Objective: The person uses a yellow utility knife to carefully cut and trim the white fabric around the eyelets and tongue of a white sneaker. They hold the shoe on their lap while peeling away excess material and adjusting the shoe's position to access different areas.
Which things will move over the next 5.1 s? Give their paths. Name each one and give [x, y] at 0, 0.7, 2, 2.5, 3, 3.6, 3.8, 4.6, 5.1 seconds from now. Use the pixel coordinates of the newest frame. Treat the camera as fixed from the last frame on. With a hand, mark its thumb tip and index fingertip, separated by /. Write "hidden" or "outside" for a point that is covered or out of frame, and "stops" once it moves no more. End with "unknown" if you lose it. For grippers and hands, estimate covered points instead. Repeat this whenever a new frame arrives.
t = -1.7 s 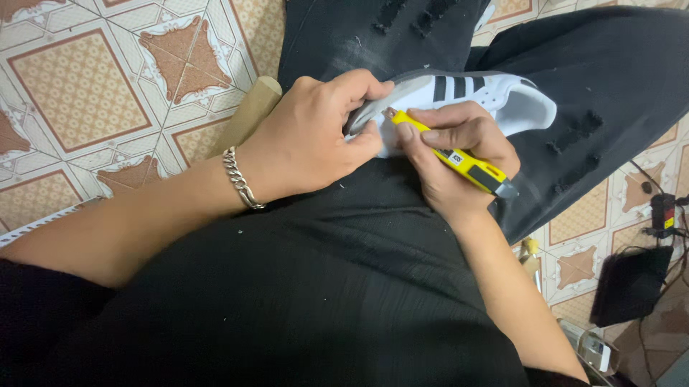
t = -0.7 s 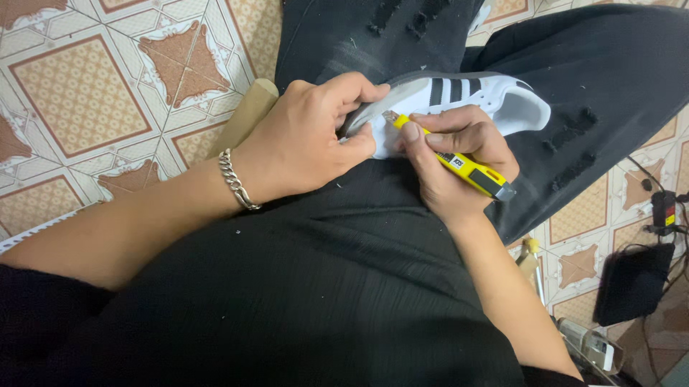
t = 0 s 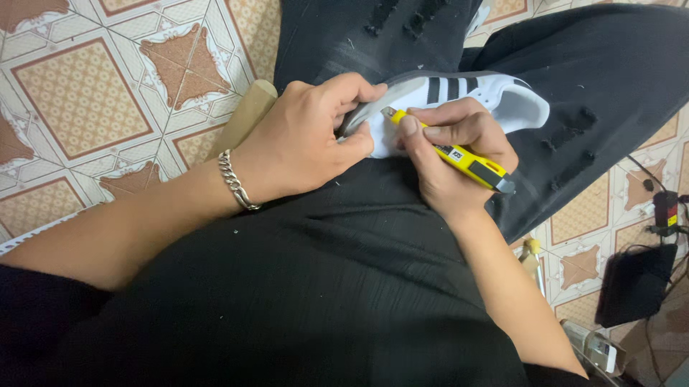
yellow utility knife: [452, 154] [494, 164] [531, 83] [512, 85] [480, 112] [475, 42] [475, 37] [460, 45] [461, 59]
white sneaker with black stripes: [444, 98] [442, 108] [434, 106] [424, 103] [412, 111] stops
left hand: [360, 134]/[376, 101] [410, 116]/[407, 69] [370, 103]/[373, 85] [365, 88]/[352, 93] [367, 86]/[366, 104] [364, 88]/[355, 103] [364, 84]/[353, 103] [363, 85]/[354, 105] [366, 89]/[350, 110]
right hand: [406, 121]/[431, 141] [488, 183]/[496, 162] [518, 94]/[611, 60] [589, 81]/[482, 63] [414, 94]/[455, 77] [403, 70]/[420, 55] [409, 66]/[433, 52] [392, 80]/[410, 62] [392, 80]/[411, 74]

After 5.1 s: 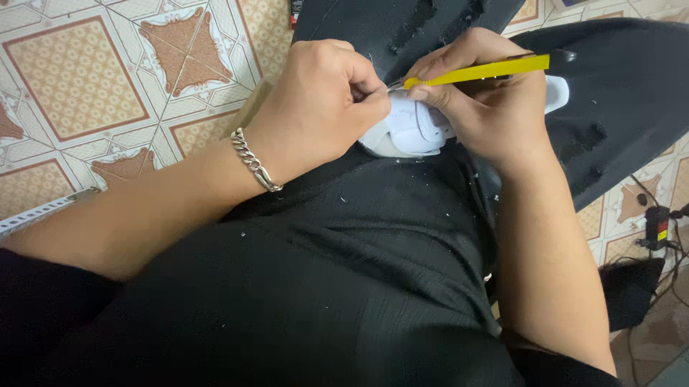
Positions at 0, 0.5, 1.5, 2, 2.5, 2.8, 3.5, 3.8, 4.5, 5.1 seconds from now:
yellow utility knife: [480, 72] [492, 72] [530, 70] [539, 114] [520, 156] [511, 150] [495, 167] [477, 171] [499, 163] [496, 156]
white sneaker with black stripes: [425, 123] [425, 123] [434, 116] [443, 118] [464, 102] [462, 100] [466, 105] stops
left hand: [378, 96]/[360, 115] [378, 95]/[365, 109] [378, 97]/[365, 113] [364, 94]/[369, 110] [407, 84]/[390, 97] [403, 93]/[383, 109] [413, 110]/[400, 118] [404, 103]/[394, 113] [397, 98]/[382, 109] [408, 94]/[388, 105]
right hand: [407, 89]/[426, 83] [413, 90]/[436, 79] [450, 76]/[476, 69] [476, 95]/[499, 96] [464, 133]/[486, 133] [454, 128]/[477, 133] [440, 134]/[463, 141] [424, 126]/[452, 142] [453, 123]/[478, 146] [446, 117]/[466, 131]

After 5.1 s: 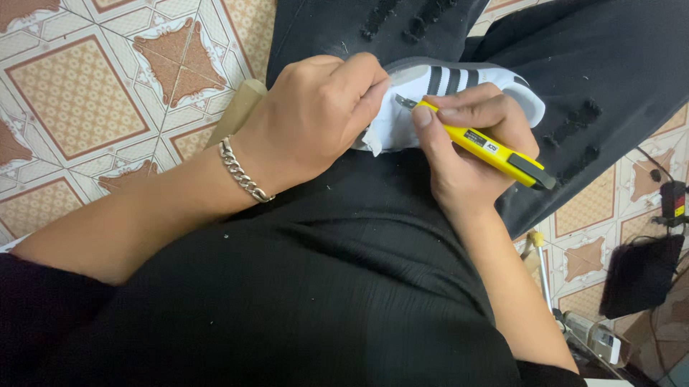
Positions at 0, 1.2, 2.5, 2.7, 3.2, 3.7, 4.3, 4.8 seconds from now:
yellow utility knife: [475, 140] [464, 141] [465, 136] [467, 138] [501, 133] [484, 124] [479, 125] [500, 131]
white sneaker with black stripes: [444, 88] [441, 88] [443, 85] [443, 86] [423, 110] [411, 109] [410, 114] [424, 111]
right hand: [422, 105]/[443, 117] [413, 106]/[437, 120] [411, 99]/[435, 120] [414, 103]/[438, 121] [446, 96]/[473, 113] [420, 93]/[446, 107] [421, 90]/[450, 107] [441, 100]/[471, 117]

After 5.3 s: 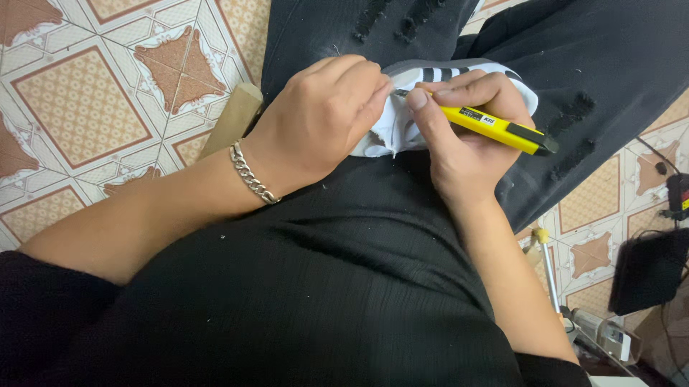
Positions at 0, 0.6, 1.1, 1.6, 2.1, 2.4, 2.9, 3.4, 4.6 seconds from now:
yellow utility knife: [477, 120] [470, 124] [506, 108] [500, 71] [475, 66] [472, 60] [476, 67] [487, 61] [518, 89]
white sneaker with black stripes: [407, 112] [405, 113] [422, 106] [411, 109] [408, 112] [409, 109] [409, 109] [411, 110] [418, 112]
left hand: [387, 87]/[363, 105] [385, 87]/[364, 104] [376, 78]/[366, 90] [376, 71]/[363, 84] [374, 70]/[363, 84] [369, 69]/[354, 85] [370, 74]/[359, 84] [372, 69]/[352, 84] [388, 71]/[371, 89]
right hand: [415, 91]/[442, 103] [412, 90]/[442, 107] [466, 86]/[473, 81] [424, 68]/[463, 67] [400, 74]/[430, 65] [398, 81]/[421, 65] [404, 75]/[436, 70] [411, 73]/[441, 64] [446, 81]/[476, 75]

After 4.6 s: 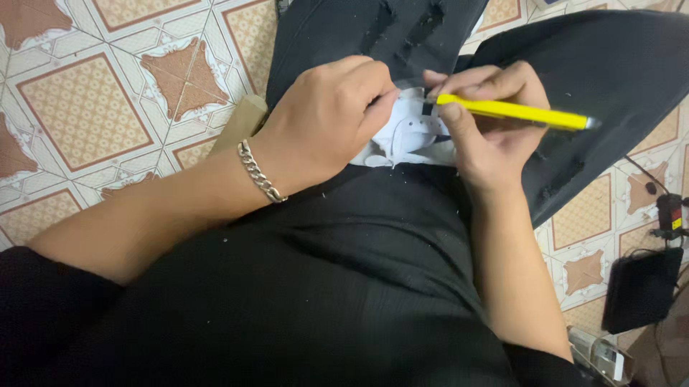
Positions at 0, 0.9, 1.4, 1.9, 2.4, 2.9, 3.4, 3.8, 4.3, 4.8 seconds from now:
yellow utility knife: [509, 112] [483, 100] [503, 103] [480, 103] [484, 100] [495, 98] [483, 94] [515, 90] [496, 95] [483, 98]
right hand: [443, 102]/[470, 97] [417, 95]/[450, 97] [441, 93]/[463, 91] [412, 98]/[442, 95] [419, 96]/[450, 97] [431, 93]/[461, 91] [416, 95]/[448, 91] [450, 87]/[478, 85] [432, 91]/[463, 88] [419, 96]/[450, 94]

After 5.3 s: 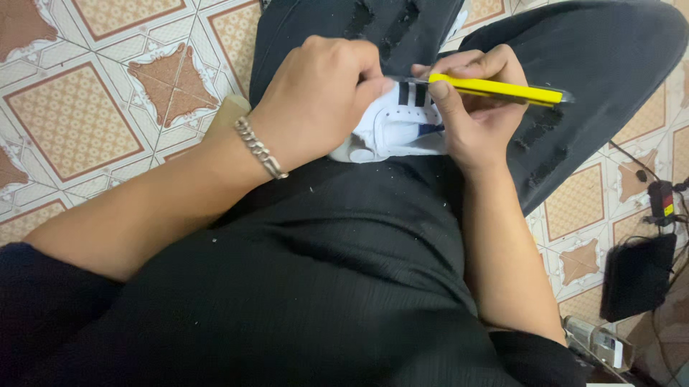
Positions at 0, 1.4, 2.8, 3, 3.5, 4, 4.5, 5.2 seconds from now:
yellow utility knife: [494, 89] [558, 134] [466, 164] [467, 163] [493, 157] [462, 159] [453, 155] [461, 159]
white sneaker with black stripes: [406, 120] [426, 131] [411, 139] [410, 139] [416, 137] [405, 136] stops
left hand: [389, 85]/[363, 99] [413, 99]/[393, 102] [408, 90]/[390, 101] [404, 86]/[387, 97] [402, 82]/[386, 96] [401, 77]/[385, 88] stops
right hand: [435, 78]/[460, 80] [481, 97]/[521, 104] [428, 124]/[441, 135] [433, 123]/[445, 137] [439, 123]/[471, 139] [414, 124]/[440, 134] [407, 117]/[430, 128] [424, 116]/[439, 133]

